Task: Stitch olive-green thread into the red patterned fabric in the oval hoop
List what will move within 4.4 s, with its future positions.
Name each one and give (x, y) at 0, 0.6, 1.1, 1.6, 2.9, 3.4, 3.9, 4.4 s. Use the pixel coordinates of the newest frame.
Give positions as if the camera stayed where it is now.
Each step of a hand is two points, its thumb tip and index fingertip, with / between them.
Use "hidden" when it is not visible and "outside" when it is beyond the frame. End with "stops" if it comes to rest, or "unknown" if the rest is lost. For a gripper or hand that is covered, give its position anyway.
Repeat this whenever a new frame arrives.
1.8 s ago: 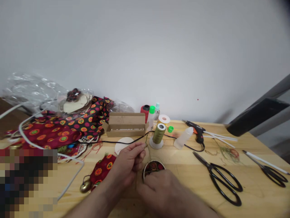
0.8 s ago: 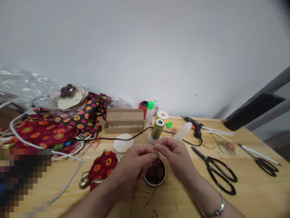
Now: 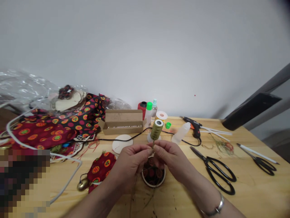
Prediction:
olive-green thread: (153, 153) (153, 152) (155, 151) (158, 151) (155, 145) (199, 176) (160, 159) (152, 152)
left hand: (154, 149)/(156, 154) (155, 150)/(154, 157) (154, 151)/(155, 154) (156, 157)/(161, 154) (145, 154)/(149, 148) (140, 151)/(143, 149) (150, 147)/(158, 144) (153, 149)/(159, 144)
right hand: (153, 146)/(147, 147) (153, 149)/(154, 154) (155, 145)/(157, 151) (158, 142)/(159, 147) (162, 139)/(165, 146) unknown

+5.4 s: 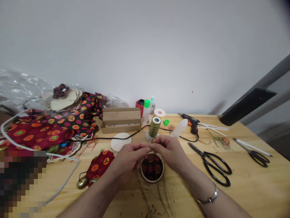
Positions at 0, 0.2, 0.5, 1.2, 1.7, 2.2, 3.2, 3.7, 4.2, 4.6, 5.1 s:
left hand: (153, 148)/(154, 149) (153, 148)/(154, 148) (154, 149)/(155, 149) (147, 142)/(147, 147) (146, 141)/(142, 147) (151, 145)/(153, 150) (153, 148)/(154, 149) (153, 148)/(155, 150) (154, 149)/(156, 148) (152, 147)/(154, 149) (152, 147)/(155, 151)
right hand: (151, 145)/(153, 149) (151, 145)/(152, 148) (152, 144)/(154, 150) (151, 149)/(151, 157) (143, 188)/(147, 190) (147, 146)/(147, 144) (151, 144)/(152, 147) (152, 144)/(153, 147) (152, 144)/(153, 148) (150, 145)/(149, 147) (152, 143)/(153, 147)

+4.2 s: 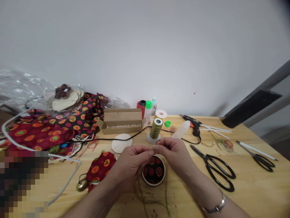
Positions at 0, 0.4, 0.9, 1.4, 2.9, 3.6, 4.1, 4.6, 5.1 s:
olive-green thread: (155, 151) (152, 149) (153, 150) (156, 148) (154, 149) (166, 164) (166, 165) (165, 165) (164, 164)
left hand: (156, 152)/(158, 151) (154, 149)/(155, 151) (154, 149)/(157, 153) (152, 150)/(155, 156) (155, 150)/(158, 144) (140, 137)/(140, 139) (152, 149)/(158, 140) (157, 151)/(161, 147) (156, 152)/(157, 154)
right hand: (153, 146)/(155, 150) (152, 147)/(151, 149) (154, 145)/(155, 149) (161, 139)/(161, 147) (153, 147)/(154, 151) (178, 133)/(178, 138) (158, 149)/(159, 154) (156, 148)/(158, 153) (155, 148)/(158, 152)

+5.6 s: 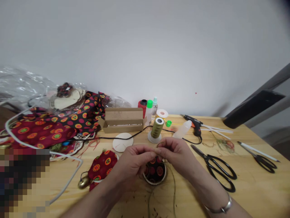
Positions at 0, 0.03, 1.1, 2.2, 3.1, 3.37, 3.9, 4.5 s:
olive-green thread: (165, 163) (165, 163) (154, 148) (153, 150) (155, 151) stops
left hand: (157, 152)/(158, 155) (156, 152)/(158, 154) (148, 142)/(149, 144) (154, 148)/(154, 149) (159, 153)/(161, 157) (157, 154)/(159, 154) stops
right hand: (155, 150)/(158, 152) (155, 149)/(158, 152) (158, 148)/(158, 157) (153, 146)/(154, 145) (154, 146)/(158, 150) (155, 148)/(159, 152) stops

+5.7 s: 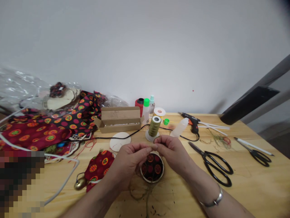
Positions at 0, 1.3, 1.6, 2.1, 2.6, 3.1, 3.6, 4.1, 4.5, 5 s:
left hand: (152, 148)/(155, 149) (155, 160)/(159, 160) (153, 159)/(158, 161) (155, 153)/(150, 136) (152, 152)/(154, 139) (152, 148)/(156, 148) (153, 150)/(154, 150) (152, 150)/(153, 151) (151, 146)/(151, 147) (147, 143)/(147, 146)
right hand: (152, 145)/(154, 148) (156, 140)/(158, 144) (156, 140)/(158, 144) (153, 144)/(156, 148) (152, 146)/(154, 149) (152, 146)/(154, 149) (151, 146)/(155, 148) (150, 147)/(154, 148) (153, 144)/(151, 146) (151, 148)/(151, 158)

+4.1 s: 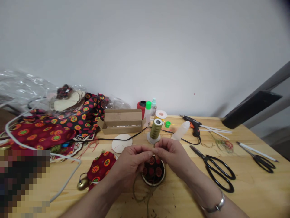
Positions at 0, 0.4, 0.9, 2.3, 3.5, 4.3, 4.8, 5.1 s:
left hand: (154, 152)/(154, 153) (153, 149)/(153, 150) (149, 145)/(149, 148) (152, 149)/(152, 150) (155, 152)/(156, 153) (155, 153)/(156, 153) (156, 154)/(158, 156) (156, 153)/(158, 153)
right hand: (152, 149)/(156, 150) (155, 147)/(153, 149) (153, 151)/(153, 160) (150, 146)/(151, 144) (153, 146)/(156, 151) (154, 145)/(157, 150) stops

